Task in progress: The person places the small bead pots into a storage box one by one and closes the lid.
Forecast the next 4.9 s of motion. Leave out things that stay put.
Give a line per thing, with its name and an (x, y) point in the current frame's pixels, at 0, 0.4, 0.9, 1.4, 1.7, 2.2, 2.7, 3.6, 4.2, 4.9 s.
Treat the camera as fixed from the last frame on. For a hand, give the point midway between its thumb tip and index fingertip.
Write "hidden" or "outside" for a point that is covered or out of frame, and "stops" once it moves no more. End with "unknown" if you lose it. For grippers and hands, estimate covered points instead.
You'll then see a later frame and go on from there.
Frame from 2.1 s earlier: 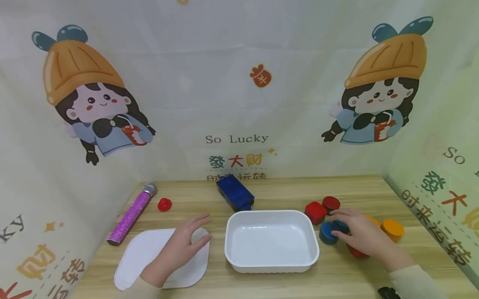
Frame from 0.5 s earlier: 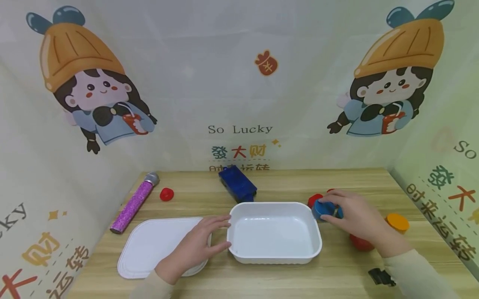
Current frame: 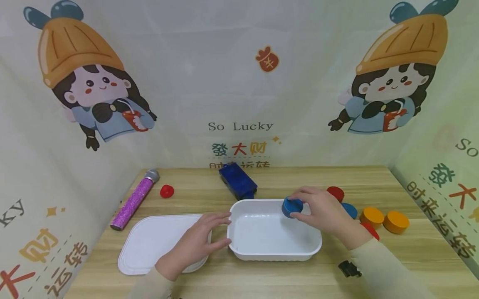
blue round bead pot: (292, 208) (269, 212) (249, 218) (245, 221) stops
red square bead pot: (367, 233) (367, 233) (367, 233) (367, 233) (367, 233) (367, 233) (367, 233) (367, 233) (363, 234) (357, 231)
right hand: (280, 204) (259, 209) (241, 214) (237, 216) (239, 216) (260, 215) (291, 216) (341, 228) (351, 231) (343, 228)

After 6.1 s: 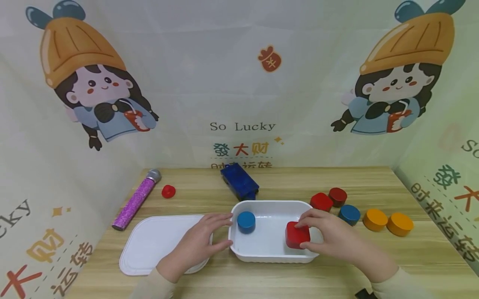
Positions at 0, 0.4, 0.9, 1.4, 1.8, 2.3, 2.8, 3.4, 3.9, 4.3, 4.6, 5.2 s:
red square bead pot: (298, 234) (278, 237) (258, 240) (249, 241) stops
red square bead pot: (321, 203) (321, 203) (321, 203) (321, 203) (321, 203) (321, 203) (321, 203) (322, 204) (321, 203) (321, 203) (320, 202) (316, 192)
right hand: (289, 231) (269, 235) (251, 236) (242, 237) (245, 235) (274, 215) (300, 198) (308, 198) (309, 199) (307, 198) (307, 198) (304, 191)

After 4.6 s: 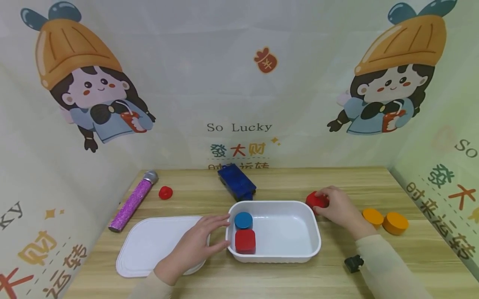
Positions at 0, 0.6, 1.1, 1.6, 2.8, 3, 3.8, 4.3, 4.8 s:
red square bead pot: (317, 202) (313, 192) (289, 201) (271, 217) (262, 222) stops
right hand: (304, 198) (301, 191) (280, 202) (263, 216) (259, 217) (271, 214) (327, 208) (333, 212) (332, 212)

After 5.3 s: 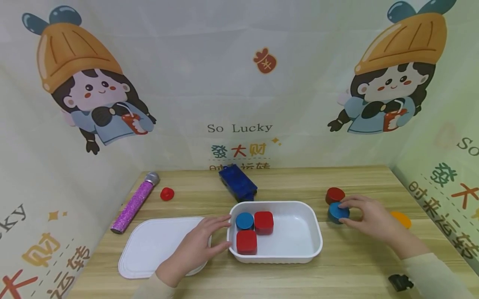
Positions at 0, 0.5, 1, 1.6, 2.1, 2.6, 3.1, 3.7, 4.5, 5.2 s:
blue round bead pot: (339, 213) (322, 209) (296, 227) (276, 242) (269, 244) stops
right hand: (326, 210) (311, 209) (288, 225) (268, 237) (262, 239) (262, 238) (287, 224) (331, 213) (357, 213) (351, 215)

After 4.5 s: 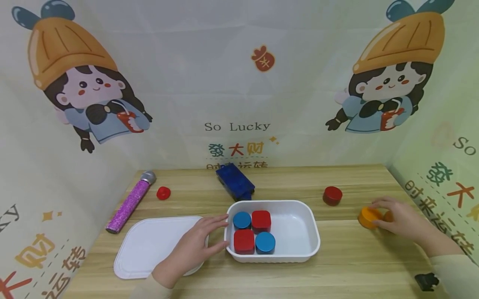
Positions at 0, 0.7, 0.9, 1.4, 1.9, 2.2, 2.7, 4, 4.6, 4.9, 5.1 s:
orange round bead pot: (370, 218) (365, 218) (356, 217) (334, 214) (306, 216) (292, 217) (285, 220) stops
right hand: (354, 212) (348, 214) (340, 213) (320, 212) (296, 214) (284, 216) (276, 218) (293, 199) (311, 191) (314, 193) (316, 193)

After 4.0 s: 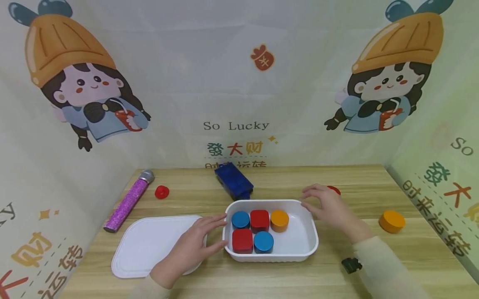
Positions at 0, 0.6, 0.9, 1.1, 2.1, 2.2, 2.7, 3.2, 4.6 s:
dark red round bead pot: (333, 191) (333, 191) (330, 196) (331, 195) (328, 203) (325, 204) (308, 212) (292, 233) (284, 242)
right hand: (292, 198) (309, 190) (313, 192) (314, 192) (314, 200) (311, 201) (296, 211) (281, 230) (280, 232)

